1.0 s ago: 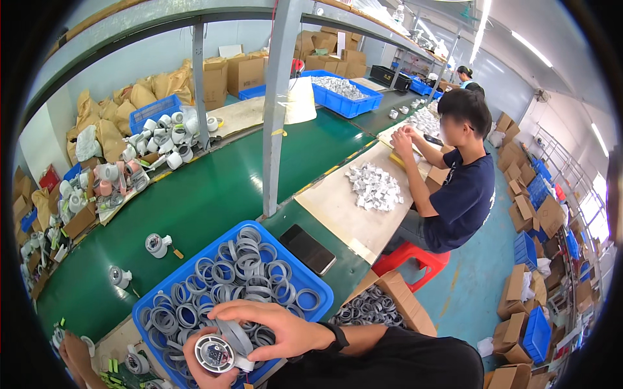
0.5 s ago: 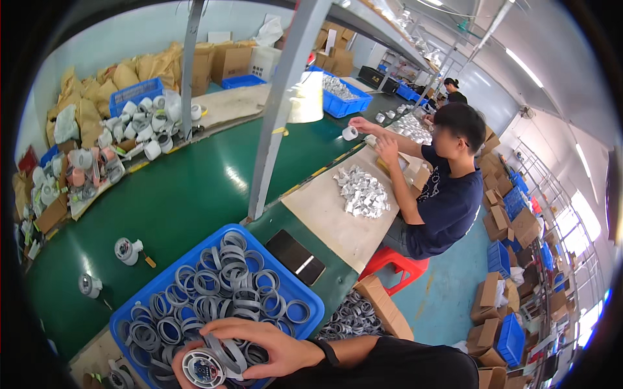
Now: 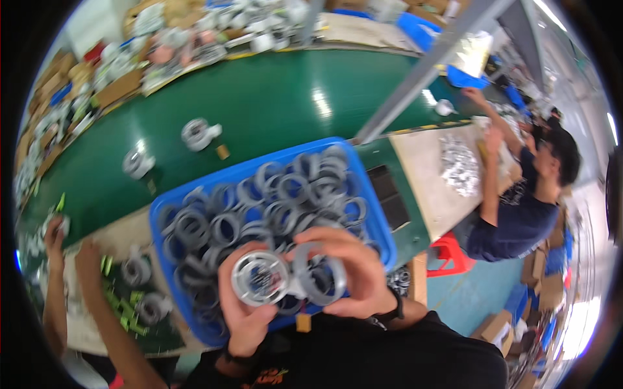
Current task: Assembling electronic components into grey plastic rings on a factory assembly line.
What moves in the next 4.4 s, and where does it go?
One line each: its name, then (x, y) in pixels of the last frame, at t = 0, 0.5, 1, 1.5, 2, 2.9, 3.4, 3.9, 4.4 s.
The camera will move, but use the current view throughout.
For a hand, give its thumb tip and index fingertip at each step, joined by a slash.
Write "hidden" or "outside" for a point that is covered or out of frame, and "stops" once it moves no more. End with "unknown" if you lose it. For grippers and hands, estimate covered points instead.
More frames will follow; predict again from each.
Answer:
white round housing with circuit board: (261, 278) (252, 299) (243, 292) (275, 306) (252, 333) (259, 122) (258, 125) stops
grey plastic ring: (320, 272) (306, 297) (259, 293) (279, 308) (271, 340) (253, 122) (253, 126) (255, 124) (258, 120)
left hand: (272, 308)/(242, 249) (273, 328)/(228, 265) (279, 289)/(241, 267) (289, 297)/(269, 265) (241, 322)/(243, 280) (254, 300)/(234, 277) (253, 297)/(237, 279) (247, 295)/(235, 282) (246, 303)/(241, 298)
right hand: (317, 311)/(308, 247) (307, 334)/(305, 275) (281, 308)/(256, 286) (264, 274)/(245, 245) (267, 341)/(241, 306) (271, 127)/(259, 112) (269, 133)/(256, 120) (270, 133)/(256, 120) (258, 50)/(249, 26)

